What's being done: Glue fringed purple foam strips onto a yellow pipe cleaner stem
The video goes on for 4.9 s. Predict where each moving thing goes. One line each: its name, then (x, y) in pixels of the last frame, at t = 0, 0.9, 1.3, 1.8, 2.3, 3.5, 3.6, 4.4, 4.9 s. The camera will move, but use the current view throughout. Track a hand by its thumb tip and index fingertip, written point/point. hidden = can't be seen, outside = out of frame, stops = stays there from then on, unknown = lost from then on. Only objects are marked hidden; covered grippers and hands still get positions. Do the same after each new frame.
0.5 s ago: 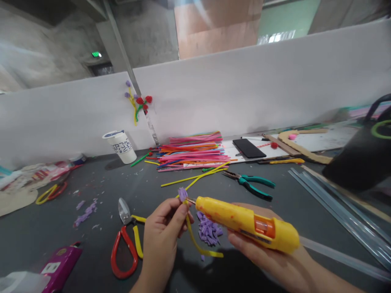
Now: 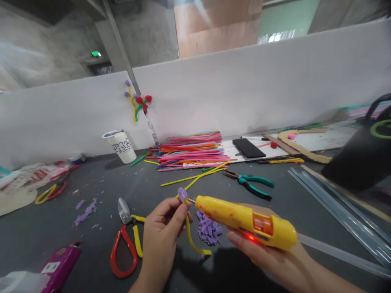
yellow hot glue gun: (249, 221) (248, 226) (248, 225) (246, 226) (236, 194) (227, 193) stops
yellow pipe cleaner stem with purple bud: (188, 228) (189, 226) (189, 226) (190, 225) (185, 220) (196, 233) (200, 236) (205, 238) (210, 235)
small purple strip: hidden hidden hidden hidden hidden hidden (209, 218) (221, 222) (219, 221)
left hand: (187, 203)/(188, 207) (189, 202)/(188, 207) (188, 203)/(188, 207) (188, 203)/(189, 208) (182, 197)/(183, 200) (200, 209)/(201, 215) (206, 214)/(209, 219) (213, 224)/(214, 229) (215, 227)/(216, 233)
right hand: (224, 228)/(226, 243) (225, 231)/(229, 246) (224, 232)/(230, 248) (223, 232)/(228, 249) (225, 210)/(216, 206) (214, 221)/(211, 225) (214, 219)/(211, 219) (226, 220)/(231, 227) (221, 221)/(228, 227)

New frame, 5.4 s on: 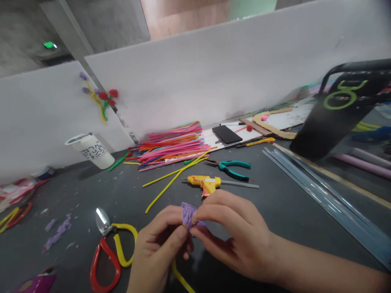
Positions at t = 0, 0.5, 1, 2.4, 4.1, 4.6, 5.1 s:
yellow pipe cleaner stem with purple bud: (183, 232) (188, 232) (189, 233) (190, 248) (188, 228) (189, 230) (185, 225)
small purple strip: (191, 220) (192, 223) (194, 227) (194, 246) (190, 219) (192, 222) (189, 216)
left hand: (191, 224)/(194, 222) (194, 230)/(196, 231) (195, 234)/(197, 235) (192, 248)/(200, 243) unknown
right hand: (198, 228)/(194, 222) (205, 232)/(195, 238) (208, 240)/(196, 239) (201, 249)/(203, 245) (194, 225)/(201, 237) (196, 231)/(201, 242) (196, 221)/(199, 224)

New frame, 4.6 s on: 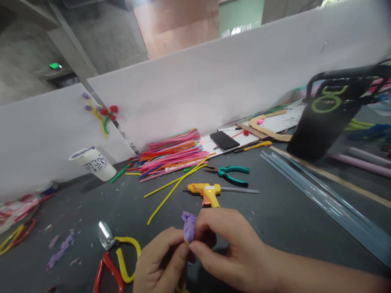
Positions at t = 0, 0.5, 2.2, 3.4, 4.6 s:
yellow pipe cleaner stem with purple bud: (187, 242) (182, 237) hidden (156, 241) (178, 240)
right hand: (194, 242)/(199, 253) (192, 232)/(196, 235) (195, 246)/(187, 222) (197, 209)/(209, 219) (189, 220)/(194, 213)

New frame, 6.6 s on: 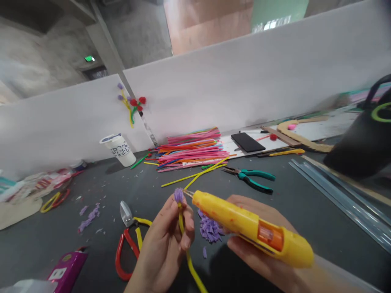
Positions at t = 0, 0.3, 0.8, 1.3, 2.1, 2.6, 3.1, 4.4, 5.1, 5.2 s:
yellow hot glue gun: (254, 229) (249, 239) (242, 236) (242, 236) (241, 236) (235, 233) (226, 193) (236, 190) stops
yellow pipe cleaner stem with purple bud: (182, 228) (183, 227) (184, 226) (185, 227) (184, 226) (182, 226) (170, 230) (180, 238) (197, 243) (198, 243)
left hand: (180, 200)/(185, 208) (182, 200)/(182, 204) (180, 202)/(182, 207) (181, 200)/(183, 205) (181, 199)/(183, 204) (178, 199)/(182, 203) (172, 191)/(176, 198) (187, 198)/(190, 204) (203, 211)/(208, 216) (204, 211)/(208, 214)
right hand: (223, 236)/(233, 248) (223, 237)/(242, 257) (222, 231)/(237, 256) (220, 233)/(237, 255) (219, 234)/(243, 255) (217, 234)/(237, 253) (226, 211)/(224, 208) (206, 236)/(205, 239) (215, 204)/(220, 214) (216, 201)/(225, 215)

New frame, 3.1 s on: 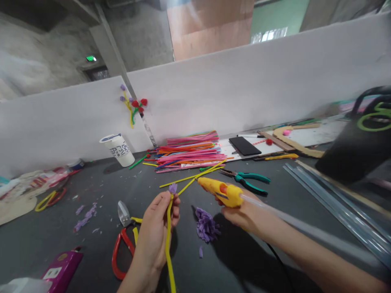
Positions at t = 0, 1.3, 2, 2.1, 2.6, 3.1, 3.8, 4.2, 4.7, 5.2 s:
yellow hot glue gun: (224, 193) (233, 190) stops
yellow pipe cleaner stem with purple bud: (169, 228) (178, 236) (194, 240) (195, 240) (195, 238) (194, 238) (198, 243) (197, 244) (199, 243) (202, 243)
small purple strip: hidden hidden (215, 214) (214, 214) (208, 210) (207, 209) (214, 210) (212, 211) (211, 215) (211, 215)
left hand: (171, 191)/(175, 197) (185, 197)/(188, 203) (201, 209)/(206, 215) (202, 209)/(206, 213) (200, 208)/(204, 211) (198, 209)/(201, 210) (206, 213)/(209, 223) (207, 214)/(208, 226) stops
right hand: (222, 211)/(221, 208) (203, 235)/(202, 239) (212, 204)/(217, 213) (214, 201)/(222, 214) (209, 214)/(212, 220) (209, 214)/(212, 217) (220, 208)/(221, 216) (218, 211)/(220, 219) (217, 215)/(215, 221) (218, 221)/(215, 224)

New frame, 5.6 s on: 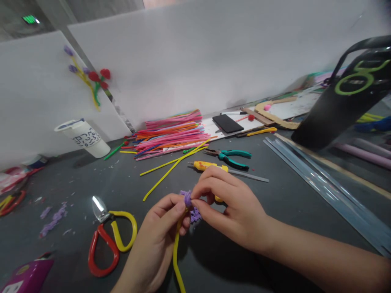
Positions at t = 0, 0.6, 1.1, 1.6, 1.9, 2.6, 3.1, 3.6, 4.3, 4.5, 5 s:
yellow hot glue gun: (211, 167) (211, 167) (211, 167) (211, 167) (211, 167) (211, 167) (211, 167) (211, 167) (210, 172) (203, 172) (225, 149)
yellow pipe cleaner stem with purple bud: (177, 233) (178, 233) (178, 232) (184, 219) (185, 221) (173, 230) (156, 213) (163, 221) (153, 221) stops
small purple strip: (189, 201) (189, 200) (189, 202) (187, 214) (188, 214) hidden hidden hidden hidden hidden hidden
left hand: (186, 201)/(189, 211) (187, 202)/(189, 209) (187, 202)/(189, 208) (184, 213)/(180, 214) (183, 214)/(184, 215) (171, 202)/(175, 209) (158, 183)/(163, 191) (173, 191)/(176, 205) (160, 186)/(165, 203) (156, 185)/(162, 199) (151, 186)/(159, 197)
right hand: (196, 197)/(193, 204) (196, 205)/(191, 204) (198, 206)/(193, 206) (208, 226)/(187, 218) (207, 229)/(189, 226) (214, 212)/(217, 229) (194, 214)/(211, 201) (181, 195)/(198, 196) (210, 183)/(221, 188) (203, 180)/(211, 183) (212, 165)/(206, 169)

